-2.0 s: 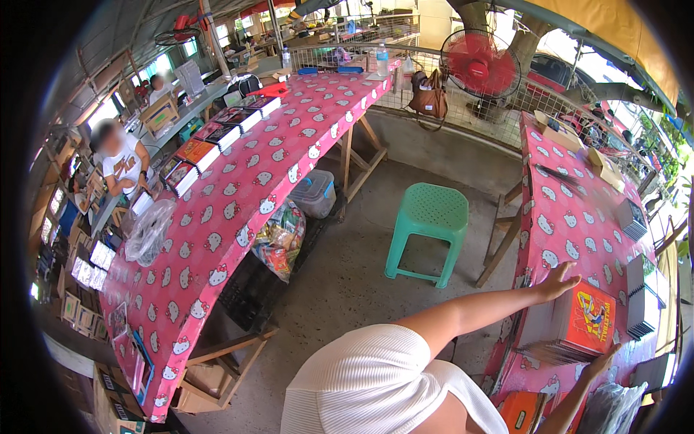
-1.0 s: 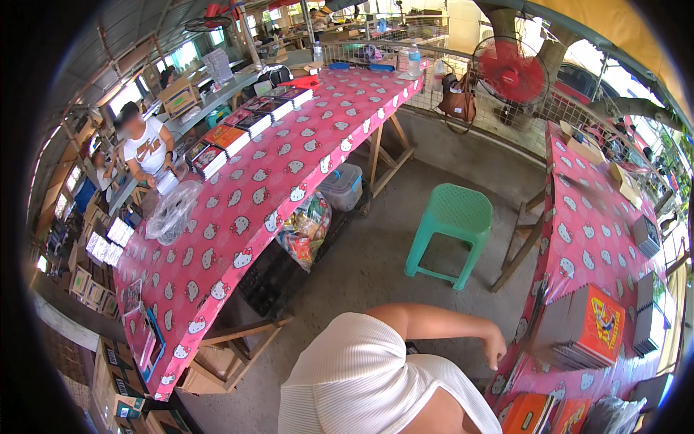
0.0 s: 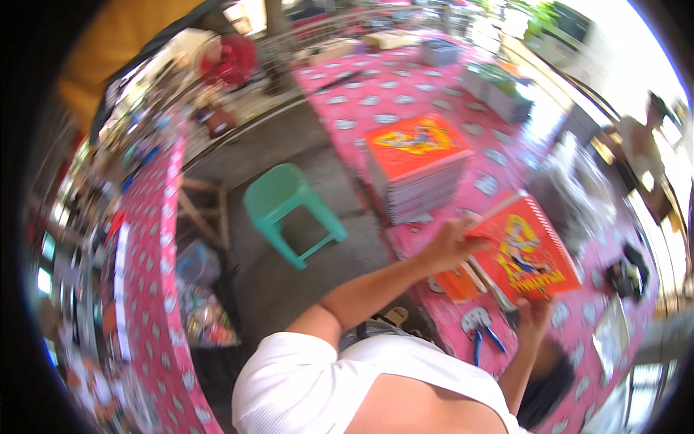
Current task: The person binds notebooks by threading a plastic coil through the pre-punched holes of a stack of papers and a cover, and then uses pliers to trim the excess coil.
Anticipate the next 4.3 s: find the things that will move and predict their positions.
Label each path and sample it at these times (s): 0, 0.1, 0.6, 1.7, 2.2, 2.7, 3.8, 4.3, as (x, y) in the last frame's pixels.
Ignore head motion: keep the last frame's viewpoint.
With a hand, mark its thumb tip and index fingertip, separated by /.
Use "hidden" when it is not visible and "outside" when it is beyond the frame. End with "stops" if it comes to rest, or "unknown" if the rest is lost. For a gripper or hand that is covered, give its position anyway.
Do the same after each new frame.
orange volleyball notebook: (523, 252) (522, 257) (495, 275) (480, 265) (475, 259) stops
black plastic spiral coil: hidden hidden hidden hidden (511, 320) (502, 327) (502, 320) (498, 312)
left hand: (489, 244)/(489, 227) (492, 244)/(492, 226) (474, 244)/(478, 229) (489, 274)/(500, 241) (494, 302)/(495, 294) (490, 297)/(493, 291) (482, 295)/(486, 282) (480, 294)/(484, 283)
right hand: (523, 297)/(538, 283) (515, 298)/(524, 290) (492, 303)/(499, 296) (545, 330)/(549, 325) (501, 303)/(502, 298) (488, 305)/(497, 297) (490, 300)/(499, 300) (485, 295)/(497, 295)

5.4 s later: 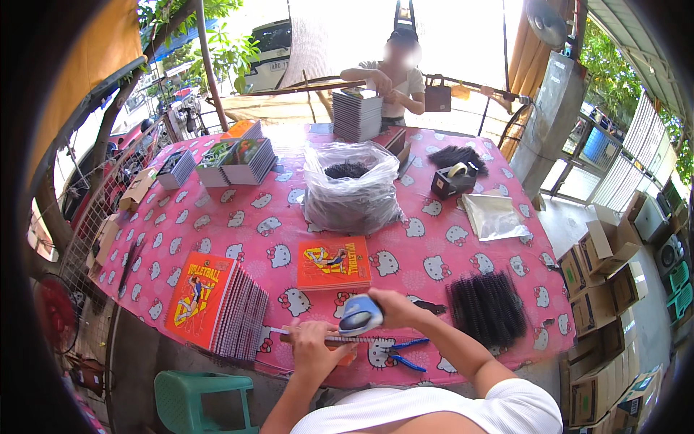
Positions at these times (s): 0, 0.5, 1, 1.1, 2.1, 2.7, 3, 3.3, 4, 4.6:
orange volleyball notebook: (322, 340) (325, 338) (324, 340) (325, 338) (343, 336) (355, 340) (357, 342) (360, 345) (342, 336) (215, 371)
blue and white slipper: (360, 316) (342, 301) (335, 309) (316, 310) (339, 310) stops
black plastic spiral coil: (356, 342) (374, 332) (355, 337) (336, 335) (351, 330) (366, 336) (367, 337) (368, 339) (356, 323) (213, 350)
left hand: (352, 345)/(336, 335) (318, 339)/(298, 329) (289, 336)/(279, 323) (285, 335)/(280, 325) (321, 330)/(322, 319) (322, 333)/(317, 328) (325, 335)/(320, 328) (324, 337)/(316, 328) (345, 330)/(335, 316) (178, 392)/(158, 365)
right hand: (373, 323)/(365, 299) (350, 317)/(341, 298) (337, 328)/(326, 305) (335, 319)/(324, 298) (328, 331)/(330, 318) (332, 336)/(329, 329) (336, 336)/(330, 329) (332, 341)/(330, 329) (347, 335)/(350, 320) (238, 345)/(195, 328)

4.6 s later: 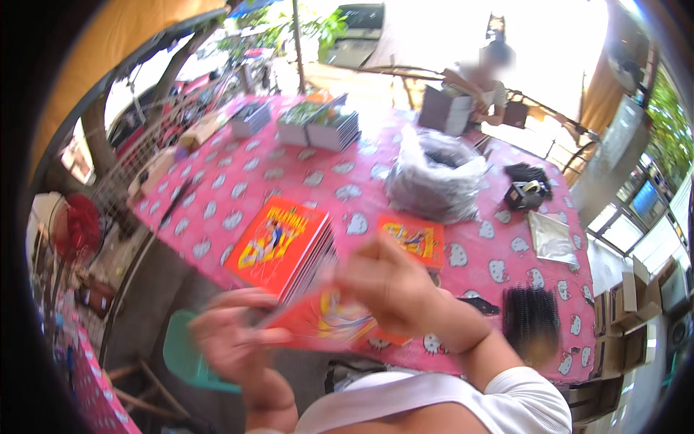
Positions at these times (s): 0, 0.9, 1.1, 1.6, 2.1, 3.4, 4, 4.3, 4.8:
orange volleyball notebook: (327, 319) (272, 247) stops
orange volleyball notebook: (412, 240) (412, 240) (412, 240) (416, 241) (427, 287) (409, 312) (389, 307) stops
black plastic spiral coil: (300, 298) (297, 262) (297, 262) hidden hidden hidden hidden hidden hidden
left hand: (250, 342)/(230, 306) (182, 276)/(193, 265) (202, 304)/(204, 275) (405, 299)/(402, 285) (374, 273)/(372, 265) (406, 303)/(388, 274) (428, 325)/(431, 318) (429, 323)/(430, 314) (426, 321)/(426, 315)
right hand: (351, 294)/(326, 265) (335, 216)/(347, 191) (437, 245)/(453, 244) (438, 256)/(448, 255) (445, 309)/(448, 299) (499, 291)/(505, 289) (441, 328)/(441, 318) (443, 329)/(445, 322) (439, 322)/(445, 316)

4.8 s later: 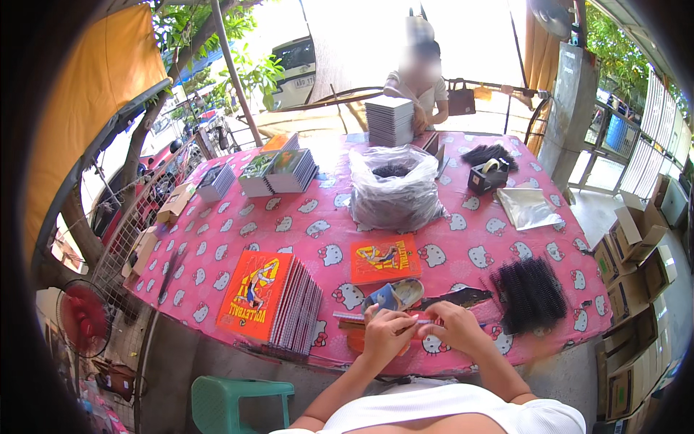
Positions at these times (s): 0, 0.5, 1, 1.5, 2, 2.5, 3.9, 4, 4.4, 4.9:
blue and white slipper: (394, 297) (394, 297) (394, 297) (394, 297) (389, 298) (434, 307) (385, 292) (366, 291) (383, 299) (396, 299)
black plastic spiral coil: (447, 322) (437, 321) (429, 324) (411, 327) (406, 328) (405, 326) (400, 323) (384, 315) stops
left hand: (414, 327)/(413, 321) (410, 325)/(411, 319) (407, 326)/(404, 316) (404, 332)/(401, 323) (406, 328)/(396, 317) (404, 330)/(391, 324) (334, 318)/(334, 310) (331, 311)/(333, 303) (334, 311)/(336, 307) (334, 316)/(337, 309)
right hand: (428, 324)/(431, 317) (423, 323)/(426, 310) (415, 329)/(420, 316) (408, 331)/(409, 315) (405, 311)/(403, 297) (431, 312)/(432, 293) (384, 308)/(376, 291) (377, 300)/(368, 282) (402, 300)/(394, 277) (333, 316)/(339, 288)

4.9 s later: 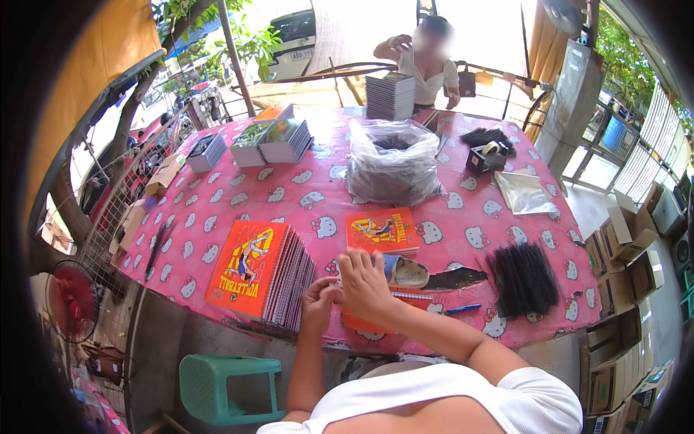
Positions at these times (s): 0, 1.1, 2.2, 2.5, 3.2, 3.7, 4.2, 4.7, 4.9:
orange volleyball notebook: (384, 303) (389, 287) (357, 265) (248, 263) stops
orange volleyball notebook: (383, 231) (383, 231) (383, 231) (383, 231) (393, 222) (375, 299) stops
blue-handled pliers: (458, 311) (450, 319) (437, 316) (448, 323) stops
black plastic spiral coil: (385, 294) (390, 283) (356, 258) (277, 271) (277, 271) (277, 271) hidden hidden hidden
left hand: (332, 288)/(336, 281) (361, 283)/(350, 272) (332, 281)/(322, 290) (197, 282)/(195, 290) (289, 279)/(251, 257) (344, 296)/(324, 270) (395, 302)/(372, 270) (416, 306)/(414, 296) (415, 305)/(414, 294)
right hand: (333, 288)/(341, 258) (458, 315)/(456, 295) (427, 326)/(430, 311) (434, 271)/(440, 259) (428, 243)/(432, 239) (414, 317)/(411, 297) (480, 269)/(483, 255) (431, 302)/(431, 291) (430, 301)/(430, 292)

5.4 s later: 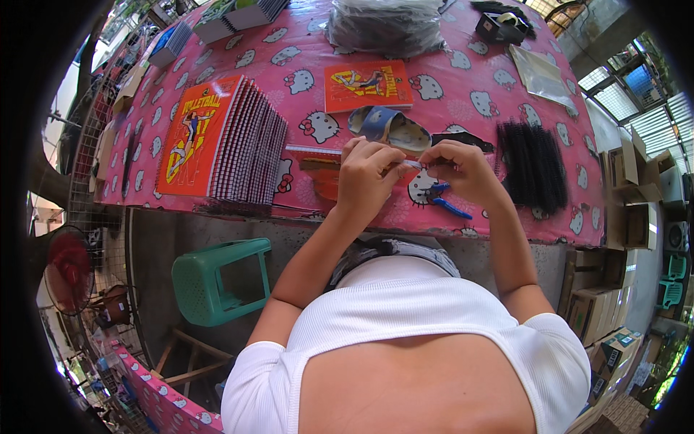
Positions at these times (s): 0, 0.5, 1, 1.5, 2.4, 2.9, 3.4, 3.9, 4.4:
blue and white slipper: (389, 129) (389, 129) (389, 129) (389, 129) (386, 123) (446, 137) (394, 125) (393, 99) (377, 126)
black plastic spiral coil: (447, 166) (440, 161) (438, 160) (432, 161) (399, 166) (406, 165) (401, 153) (369, 153) (365, 149)
left hand: (407, 167)/(401, 156) (393, 165)/(388, 154) (391, 165)/(388, 151) (392, 164)/(383, 154) (383, 166)/(372, 144) (390, 169)/(374, 156) (367, 163)/(347, 146) (334, 155)/(312, 137) (310, 150)/(305, 140)
right hand: (430, 172)/(425, 159) (421, 165)/(420, 152) (418, 164)/(417, 152) (421, 170)/(420, 152) (405, 141)/(410, 129) (434, 153)/(426, 136) (411, 135)/(400, 111) (387, 129)/(367, 101) (400, 138)/(392, 111)

